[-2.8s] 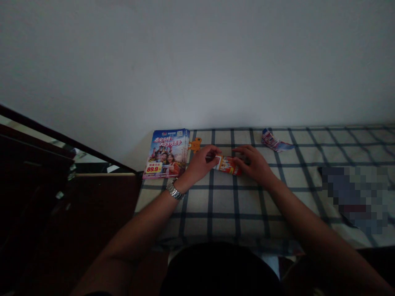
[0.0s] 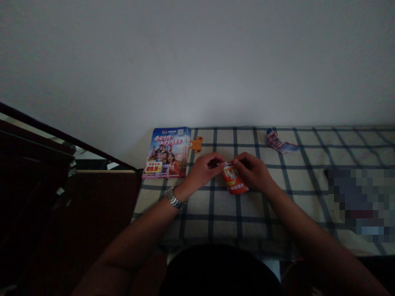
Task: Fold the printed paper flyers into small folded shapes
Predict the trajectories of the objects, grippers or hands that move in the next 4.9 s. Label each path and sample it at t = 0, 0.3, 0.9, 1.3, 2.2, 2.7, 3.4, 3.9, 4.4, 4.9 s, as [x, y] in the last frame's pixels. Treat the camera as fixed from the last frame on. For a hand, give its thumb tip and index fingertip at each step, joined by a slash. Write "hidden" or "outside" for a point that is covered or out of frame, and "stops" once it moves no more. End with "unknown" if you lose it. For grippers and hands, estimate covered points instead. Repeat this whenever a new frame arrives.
red and white printed flyer: [235, 178] [235, 178] [236, 174] [234, 172] [231, 173] [232, 174] [226, 178] [228, 176] [224, 179] [227, 175]
left hand: [227, 164]/[225, 165] [227, 165]/[225, 166] [228, 163]/[225, 161] [226, 160]/[223, 162] [223, 156]/[220, 162] [225, 158]/[223, 161] [227, 161]/[225, 163] stops

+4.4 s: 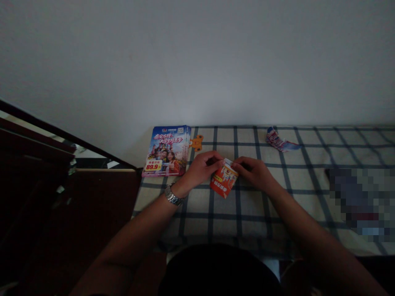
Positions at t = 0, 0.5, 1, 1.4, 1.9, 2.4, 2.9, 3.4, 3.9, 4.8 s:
red and white printed flyer: [224, 178] [228, 173] [229, 173] [230, 170] [231, 169] [232, 166] [232, 165] [234, 161] stops
left hand: [227, 162]/[224, 165] [227, 161]/[224, 166] [227, 162]/[224, 167] [227, 163]/[223, 168] [227, 162]/[225, 167] [225, 162]/[222, 168] [225, 161]/[223, 167] [223, 161]/[222, 168] [225, 162]/[221, 171] [222, 160]/[215, 169]
right hand: [233, 165]/[232, 169] [236, 161]/[235, 165] [237, 160]/[236, 163] [239, 158]/[237, 161] [239, 157]/[238, 161] [242, 154]/[240, 158] [243, 154]/[241, 158] [246, 151]/[244, 156] stops

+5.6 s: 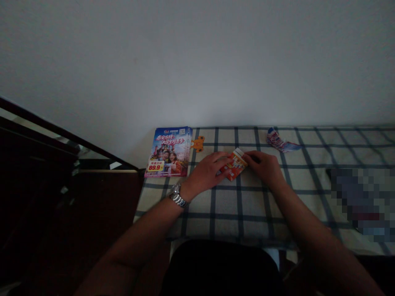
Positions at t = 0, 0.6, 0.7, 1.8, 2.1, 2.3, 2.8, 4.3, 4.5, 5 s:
red and white printed flyer: [233, 165] [232, 167] [232, 167] [231, 167] [229, 168] [227, 169] [224, 163] [221, 156] stops
left hand: [231, 171]/[234, 162] [233, 180]/[237, 163] [233, 181]/[238, 163] [234, 177]/[235, 163] [228, 168]/[232, 159] [220, 162]/[227, 156] [222, 163]/[224, 157] [226, 170]/[227, 158] stops
right hand: [244, 156]/[242, 156] [243, 158]/[241, 155] [243, 157]/[241, 154] [243, 163]/[235, 159] [239, 166]/[236, 158] [238, 167]/[239, 159] [238, 167]/[238, 164] [237, 167]/[233, 163] [237, 167]/[233, 162] [237, 170]/[233, 164]

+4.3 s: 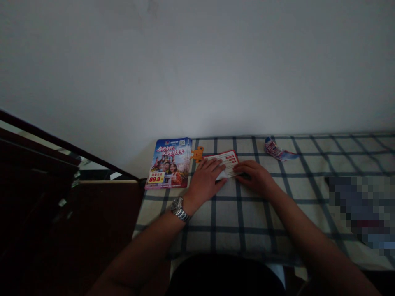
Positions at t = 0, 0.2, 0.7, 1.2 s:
left hand: [227, 180]/[227, 167] [224, 178]/[227, 167] [227, 178]/[226, 168] [226, 180]/[226, 176]

